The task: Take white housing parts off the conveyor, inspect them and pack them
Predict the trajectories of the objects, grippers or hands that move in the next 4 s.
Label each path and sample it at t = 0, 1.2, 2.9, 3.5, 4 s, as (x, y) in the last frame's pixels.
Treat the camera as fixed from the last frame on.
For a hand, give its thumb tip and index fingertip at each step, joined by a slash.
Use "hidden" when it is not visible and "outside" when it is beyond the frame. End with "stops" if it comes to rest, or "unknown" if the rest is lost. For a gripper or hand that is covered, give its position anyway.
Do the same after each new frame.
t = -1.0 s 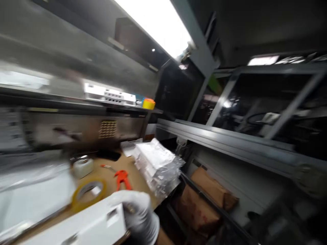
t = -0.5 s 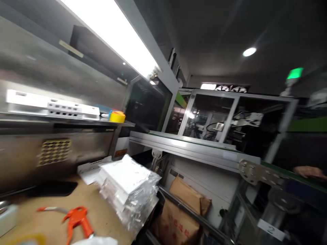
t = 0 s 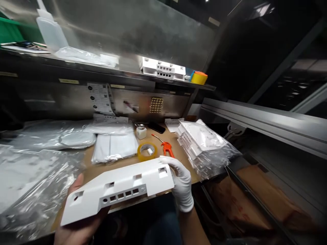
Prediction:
white plastic housing with port holes: (120, 189) (133, 185) (83, 190) (94, 187) hidden
small white cleaning wipe: hidden hidden hidden (59, 221) outside
left hand: (79, 177)/(98, 168) (83, 180)/(112, 169) (14, 211)/(30, 197) (52, 196)/(83, 179) unknown
right hand: (164, 169)/(163, 161) (162, 171)/(162, 162) (144, 148)/(148, 149) (74, 224)/(59, 223) (92, 226)/(77, 229)

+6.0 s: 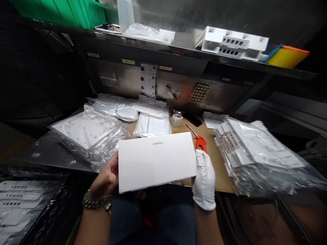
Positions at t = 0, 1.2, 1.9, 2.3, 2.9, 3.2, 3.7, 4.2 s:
white plastic housing with port holes: (157, 162) (170, 154) (152, 153) (151, 152) (140, 153) (139, 155) (151, 170) (159, 170)
small white cleaning wipe: hidden hidden (173, 162) (135, 190) (183, 160) (181, 162) (192, 141) (170, 142)
left hand: (115, 170)/(130, 152) (114, 147)/(134, 134) (126, 144)/(144, 135) (132, 143)/(148, 134) (103, 147)/(118, 134) (103, 148)/(118, 137) (121, 156)/(133, 153) (146, 155)/(160, 147)
right hand: (198, 154)/(194, 153) (216, 160)/(211, 170) (172, 166)/(172, 159) (140, 192)/(136, 187) (188, 163)/(187, 160) (186, 163)/(184, 160) (194, 142)/(194, 139) (174, 146)/(174, 140)

